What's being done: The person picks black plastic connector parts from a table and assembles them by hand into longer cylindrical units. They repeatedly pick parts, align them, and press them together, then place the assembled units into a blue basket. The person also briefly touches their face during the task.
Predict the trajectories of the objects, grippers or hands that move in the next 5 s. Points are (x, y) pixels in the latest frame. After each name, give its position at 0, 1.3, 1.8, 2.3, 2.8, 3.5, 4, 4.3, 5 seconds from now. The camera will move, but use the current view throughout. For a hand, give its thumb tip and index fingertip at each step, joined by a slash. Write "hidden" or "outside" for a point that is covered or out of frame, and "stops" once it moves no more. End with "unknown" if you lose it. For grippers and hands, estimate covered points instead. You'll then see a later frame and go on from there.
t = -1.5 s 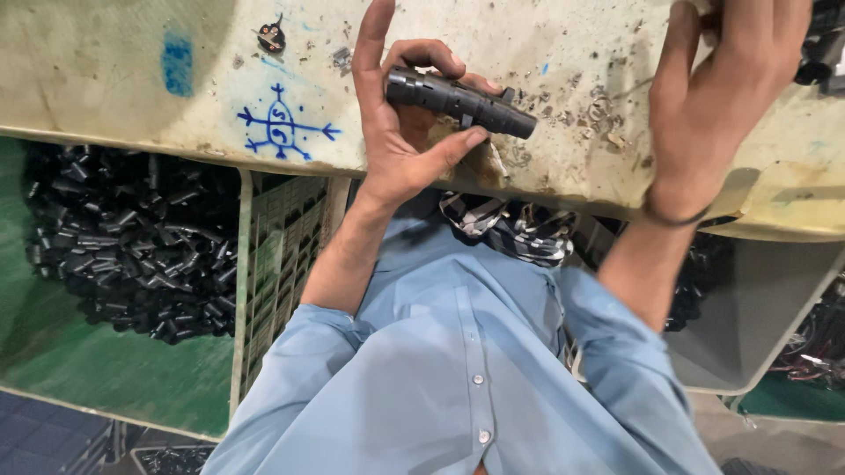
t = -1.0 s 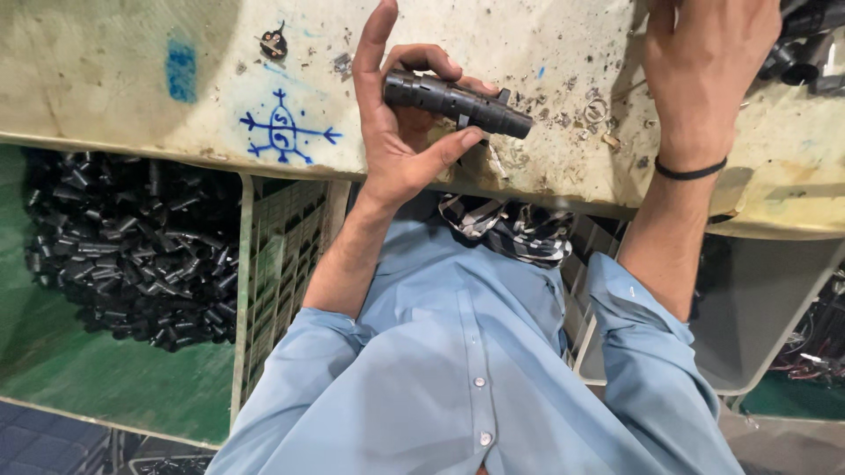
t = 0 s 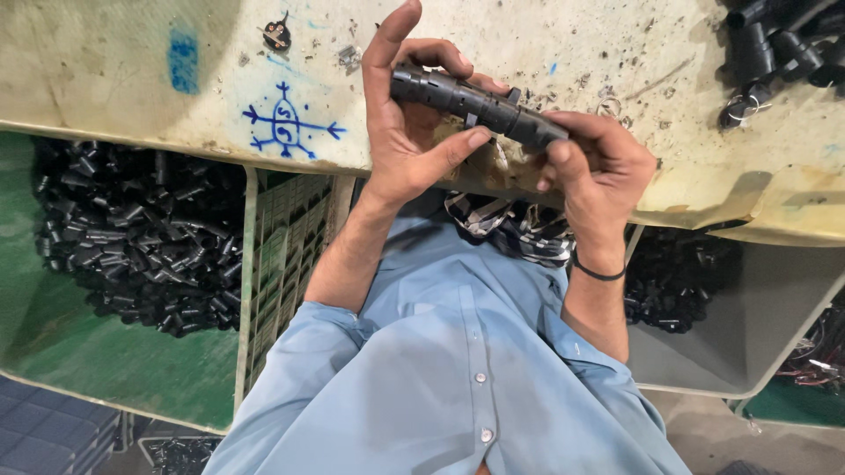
black plastic connector part: hidden hidden hidden hidden (494, 128) (411, 76) (406, 79) (437, 87) (441, 104)
black plastic connector part: hidden hidden hidden (643, 60) (538, 124) (452, 71) (449, 73) (477, 86) (476, 108)
black plastic connector part: hidden hidden hidden outside outside outside outside (535, 82) (511, 110)
left hand: (486, 137)/(405, 10) (90, 250)/(11, 270) (408, 16)/outside unknown
right hand: (557, 142)/(555, 123) (263, 277)/(211, 233) unknown

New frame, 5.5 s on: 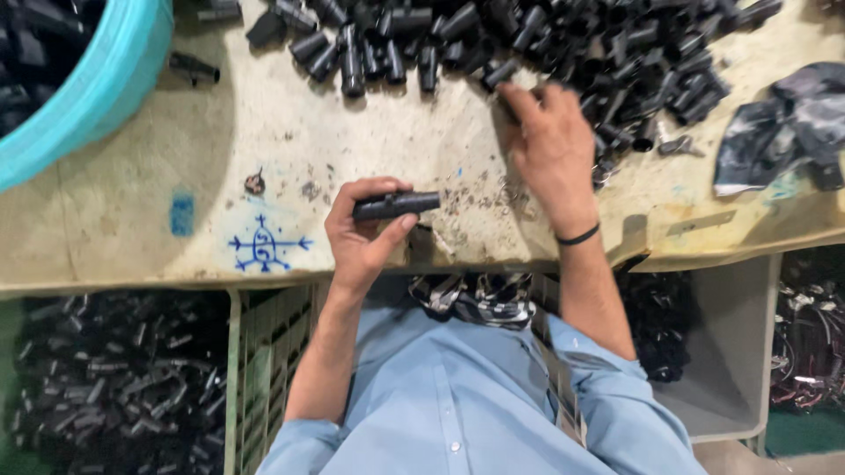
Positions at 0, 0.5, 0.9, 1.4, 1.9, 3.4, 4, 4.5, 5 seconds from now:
black plastic connector part: (370, 210) (365, 203) (376, 207) (405, 211) (412, 229) hidden hidden hidden hidden
black plastic connector part: (397, 205) (394, 198) (403, 205) (430, 203) (437, 218) hidden hidden hidden hidden
black plastic connector part: (419, 202) (419, 195) (432, 205) (466, 197) (472, 211) hidden hidden hidden hidden
black plastic connector part: (518, 103) (448, 194) (444, 205) (463, 195) (469, 206) hidden hidden hidden hidden
left hand: (413, 218)/(389, 187) (402, 210)/(379, 182) (417, 217)/(396, 187) (406, 226)/(415, 154) (395, 232)/(434, 191) (170, 347)/(121, 351) (425, 135)/(422, 114) (451, 68)/(461, 27) unknown
right hand: (504, 117)/(506, 86) (454, 207)/(446, 180) (450, 197)/(439, 184) (480, 171)/(455, 163) (486, 180)/(461, 164) (466, 235)/(465, 219) (518, 187)/(525, 168) (511, 117)/(510, 83) (517, 148)/(521, 124)

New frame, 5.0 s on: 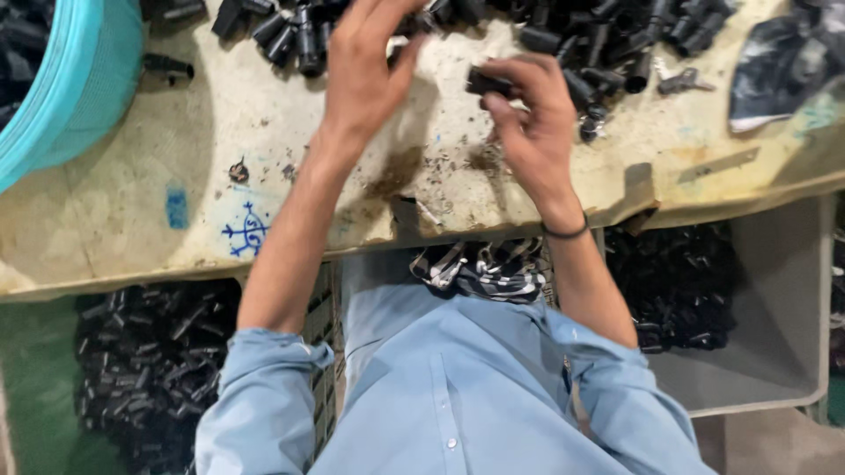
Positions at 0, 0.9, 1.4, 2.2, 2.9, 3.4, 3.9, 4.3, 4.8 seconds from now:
black plastic connector part: hidden (408, 143) (375, 158) (357, 148) (365, 146) (379, 150) (363, 151) (362, 153) (345, 151)
black plastic connector part: (491, 83) (443, 150) (407, 160) (389, 142) (395, 145) (404, 153) (388, 156) (387, 158) (371, 153)
black plastic connector part: hidden (429, 76) (429, 76) (407, 118) (436, 139) (430, 156) (412, 157) (412, 160) (398, 154)
right hand: (484, 98)/(482, 69) (457, 154)/(466, 136) (442, 132)/(445, 106) (421, 160)/(408, 117) (458, 140)/(452, 126) (452, 153)/(460, 117) (450, 146)/(448, 125) (541, 75)/(522, 38) (475, 116)/(479, 84)

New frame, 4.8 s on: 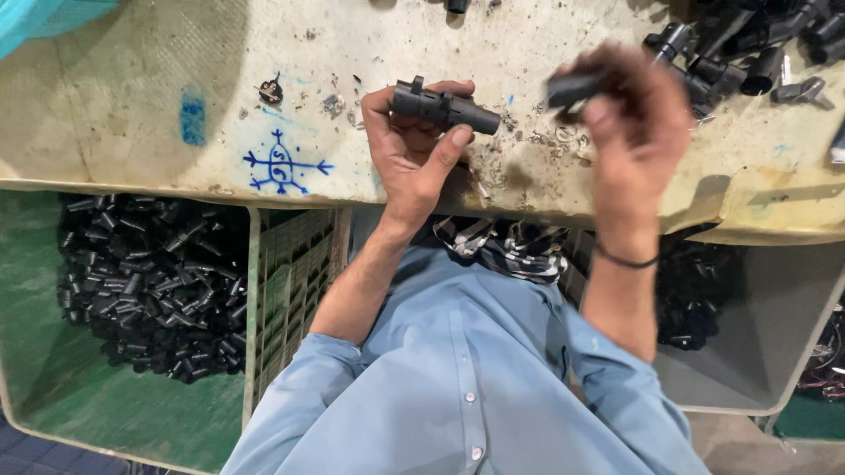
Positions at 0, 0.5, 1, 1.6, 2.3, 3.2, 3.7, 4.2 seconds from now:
black plastic connector part: (411, 100) (430, 103) (435, 108) (422, 108) (413, 95) (392, 77) (411, 80) (415, 89)
black plastic connector part: (441, 110) (458, 113) (462, 120) (450, 120) (442, 108) (422, 86) (440, 92) (443, 99)
black plastic connector part: (473, 117) (487, 121) (487, 128) (476, 131) (466, 120) (452, 93) (465, 103) (467, 105)
black plastic connector part: (577, 88) (523, 132) (515, 141) (503, 143) (493, 131) (481, 101) (489, 113) (486, 111)
black plastic connector part: hidden hidden hidden hidden (683, 21) (526, 120) (533, 126) (518, 121)
left hand: (466, 130)/(416, 101) (483, 139)/(436, 98) (495, 151)/(445, 105) (492, 153)/(432, 104) (478, 138)/(418, 90) (463, 109)/(402, 70) (479, 126)/(419, 71) (484, 133)/(426, 82)
right hand: (587, 97)/(600, 56) (543, 131)/(536, 117) (547, 135)/(522, 144) (564, 124)/(558, 114) (679, 53)/(685, 15) (544, 108)/(526, 95) (532, 117)/(520, 98) (529, 114)/(514, 91)

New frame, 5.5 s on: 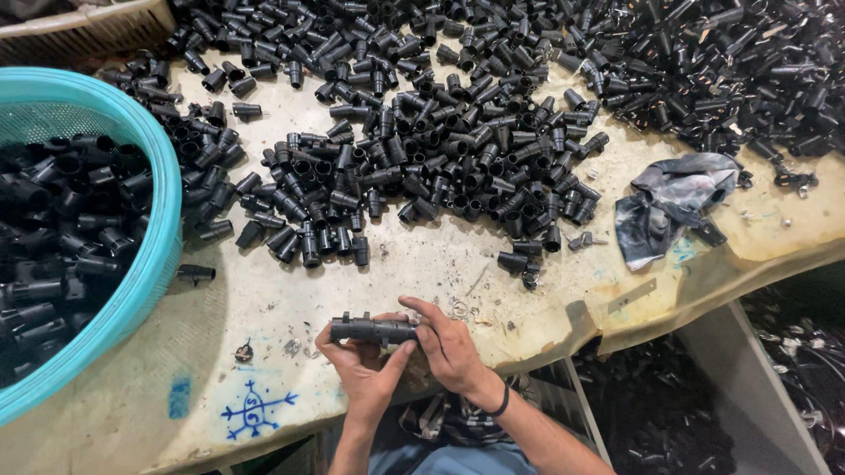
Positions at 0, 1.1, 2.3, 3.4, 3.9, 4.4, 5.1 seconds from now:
left hand: (409, 344)/(352, 322) (224, 433)/(198, 425) (325, 207)/(264, 178) (545, 298)/(548, 282) (540, 334)/(544, 324) (568, 361)/(566, 351) (537, 414)/(527, 383)
right hand: (419, 325)/(407, 296) (422, 331)/(419, 300) (537, 183)/(575, 150) (453, 117)/(488, 96) (451, 128)/(486, 108) (447, 132)/(482, 112) (445, 128)/(477, 105)

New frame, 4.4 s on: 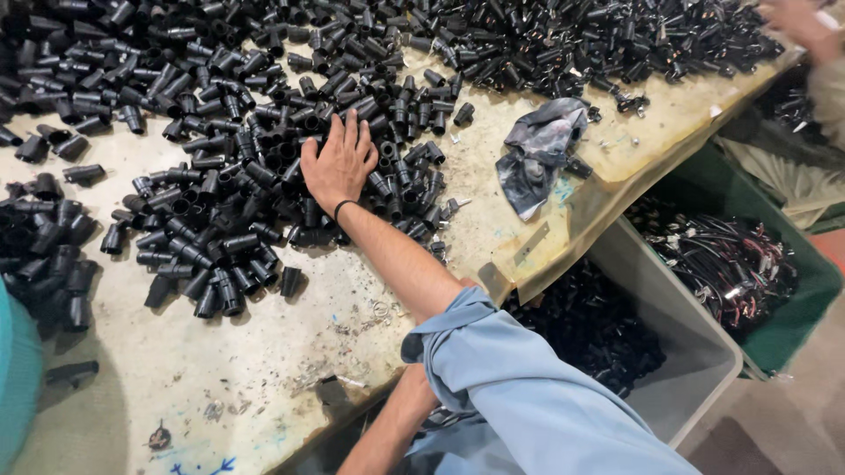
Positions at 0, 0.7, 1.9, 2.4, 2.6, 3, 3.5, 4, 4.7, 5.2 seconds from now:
left hand: (486, 320)/(483, 312) (457, 381)/(442, 357) (385, 300)/(369, 286) (622, 318)/(623, 311) (547, 307)/(540, 311) (403, 293)/(421, 297) (495, 259)/(491, 266) (466, 267)/(463, 258) (467, 264)/(462, 251) (498, 283)/(487, 261)
right hand: (309, 138)/(339, 110) (304, 135)/(330, 105) (301, 134)/(324, 105) (288, 130)/(315, 98) (290, 132)/(315, 99) (298, 136)/(318, 107) stops

